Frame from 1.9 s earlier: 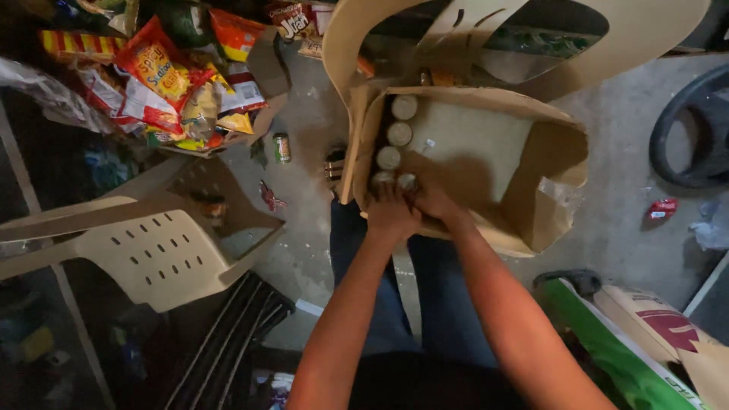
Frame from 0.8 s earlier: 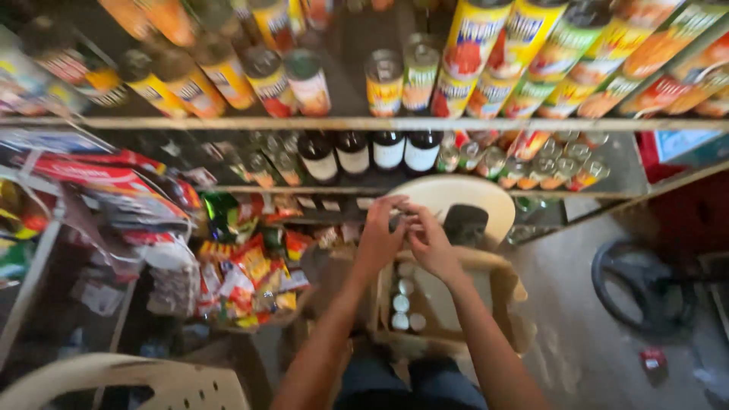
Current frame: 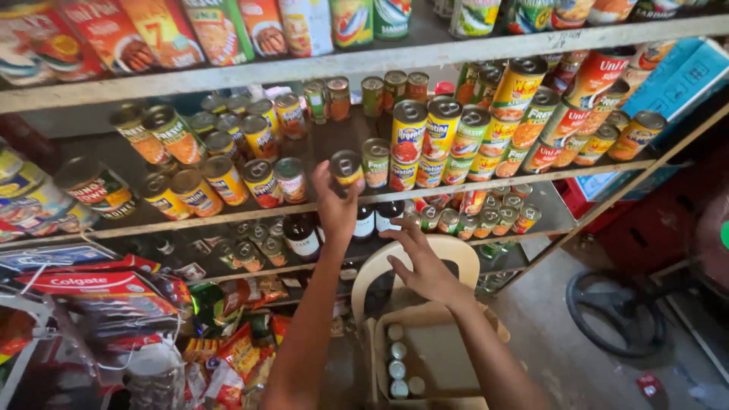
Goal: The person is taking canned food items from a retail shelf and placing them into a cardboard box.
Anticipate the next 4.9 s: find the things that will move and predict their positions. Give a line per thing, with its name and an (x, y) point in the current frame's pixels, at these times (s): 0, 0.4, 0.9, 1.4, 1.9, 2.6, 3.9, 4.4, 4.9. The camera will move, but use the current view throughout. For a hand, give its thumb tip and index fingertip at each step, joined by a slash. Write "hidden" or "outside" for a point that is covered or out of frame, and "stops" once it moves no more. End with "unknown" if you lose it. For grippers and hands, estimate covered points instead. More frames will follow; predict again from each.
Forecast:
small yellow can: (346, 170) (398, 262) (440, 346) (413, 355) (415, 360) hidden (413, 362) stops
small yellow can: (518, 85) (518, 85) (518, 85) (518, 85) (518, 85) (518, 85) (520, 155) (448, 326) (439, 332)
left hand: (360, 181)/(329, 161) (404, 276)/(385, 247) (424, 376)/(417, 352) (429, 394)/(413, 369) (421, 393)/(408, 369) (470, 258)/(466, 236) (532, 168)/(483, 144) (450, 336)/(429, 314) (421, 369)/(417, 348)
right hand: (391, 262)/(382, 235) (402, 293)/(412, 255) (439, 355)/(443, 333) (413, 360)/(413, 340) (419, 374)/(418, 353) (478, 265)/(475, 240) (532, 211)/(539, 180) (443, 335)/(441, 314) (437, 341)/(440, 324)

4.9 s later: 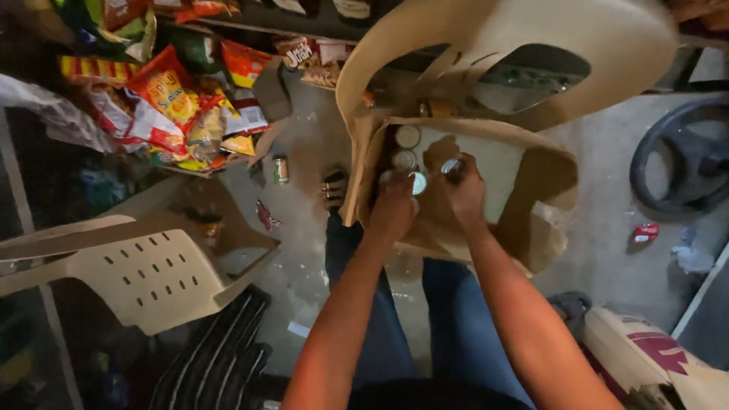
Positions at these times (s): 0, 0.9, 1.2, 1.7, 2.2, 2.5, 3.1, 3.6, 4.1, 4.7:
small yellow can: (452, 169) (400, 171) stops
small yellow can: hidden hidden hidden hidden hidden hidden hidden (436, 208) (443, 150) (418, 136)
left hand: (406, 201)/(413, 174) (409, 204)/(409, 170) (443, 202)/(447, 164) unknown
right hand: (442, 176)/(459, 156) (428, 202)/(431, 161) (451, 202)/(454, 161) outside unknown

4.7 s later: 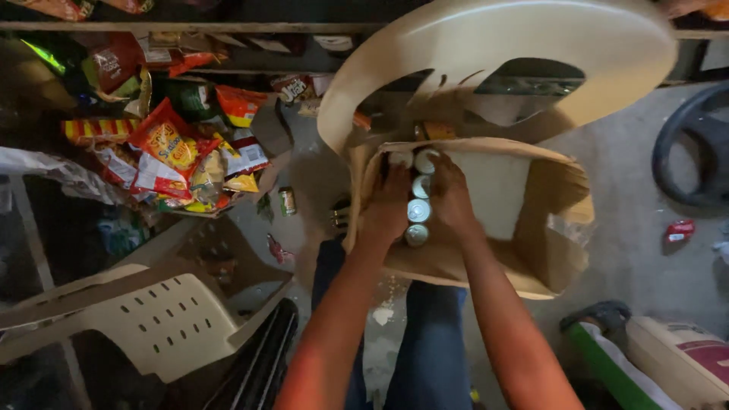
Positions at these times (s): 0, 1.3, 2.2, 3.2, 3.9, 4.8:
small yellow can: (427, 161) (417, 172) stops
small yellow can: hidden hidden outside (470, 202) (440, 174) hidden

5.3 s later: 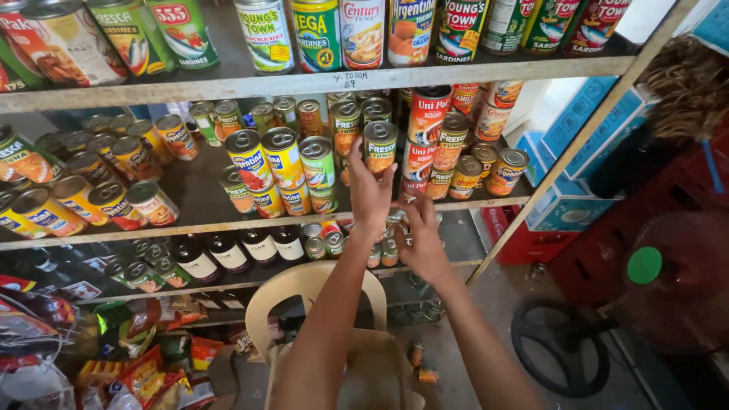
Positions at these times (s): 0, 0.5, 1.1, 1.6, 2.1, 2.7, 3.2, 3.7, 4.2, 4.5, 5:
small yellow can: hidden hidden (355, 377) (355, 377) (355, 377) (367, 374) (353, 363) hidden hidden hidden hidden
green and orange Fresca tuna can: (379, 146) (378, 206) (370, 386) (362, 396) (348, 383) (351, 380) (355, 384) hidden hidden hidden hidden
left hand: (394, 166)/(358, 138) (392, 227)/(360, 198) (365, 404)/(358, 376) outside/(341, 400) outside/(339, 396) (349, 407)/(355, 384) outside/(358, 388) (352, 386)/(351, 363) (368, 264)/(359, 256) (396, 222)/(393, 201) (461, 229)/(455, 198)
right hand: (400, 230)/(395, 203) (394, 258)/(410, 228) (359, 396)/(374, 369) (362, 408)/(369, 380) (357, 373)/(356, 350) (377, 367)/(380, 369) (358, 386)/(359, 358) (357, 388)/(351, 361) (375, 291)/(370, 252) (405, 244)/(403, 210) (466, 201)/(473, 190)

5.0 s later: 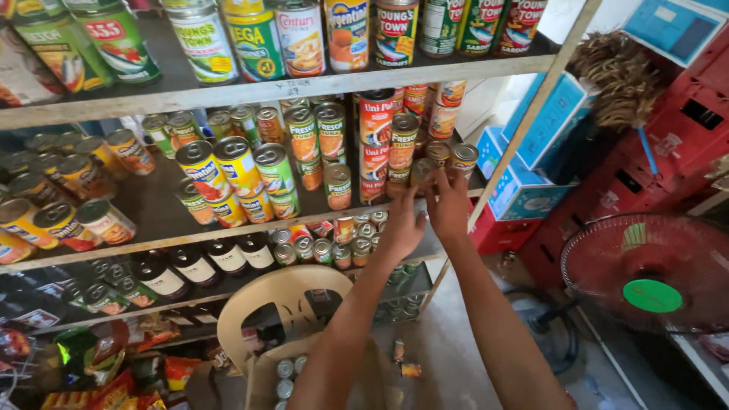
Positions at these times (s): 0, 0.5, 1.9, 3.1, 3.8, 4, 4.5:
small yellow can with dark lid: (424, 175) (400, 251) (349, 372) hidden hidden hidden hidden
green and orange Fresca tuna can: (337, 186) (337, 186) (337, 186) (337, 186) (337, 186) (324, 185) (337, 265)
left hand: (423, 215)/(415, 185) (399, 274)/(390, 236) (324, 406)/(317, 381) (323, 376)/(318, 353) (322, 200)/(312, 174) (324, 198)/(317, 174) (323, 279)/(304, 249)
right hand: (425, 188)/(430, 175) (402, 269)/(411, 253) (345, 380)/(354, 365) (332, 377)/(325, 353) (340, 242)/(332, 202) (345, 249)/(336, 222) (322, 286)/(339, 245)

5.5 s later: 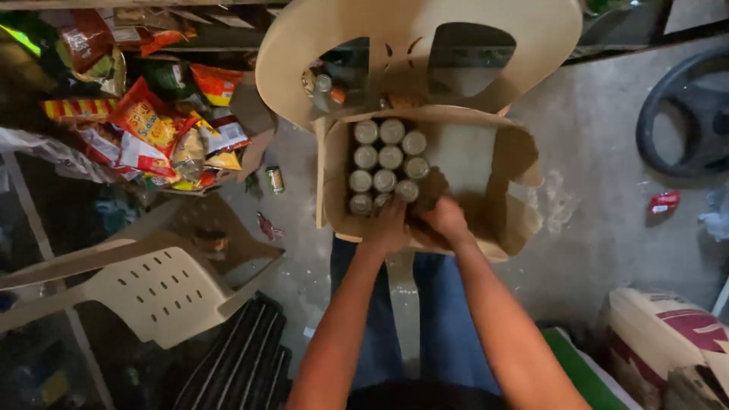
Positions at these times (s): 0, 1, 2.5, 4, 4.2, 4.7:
green and orange Fresca tuna can: (416, 167) (421, 164) hidden hidden (399, 163) (399, 163)
green and orange Fresca tuna can: hidden hidden hidden (483, 195) (443, 208) (432, 201)
right hand: (420, 215)/(432, 207) (434, 186)/(434, 154) unknown

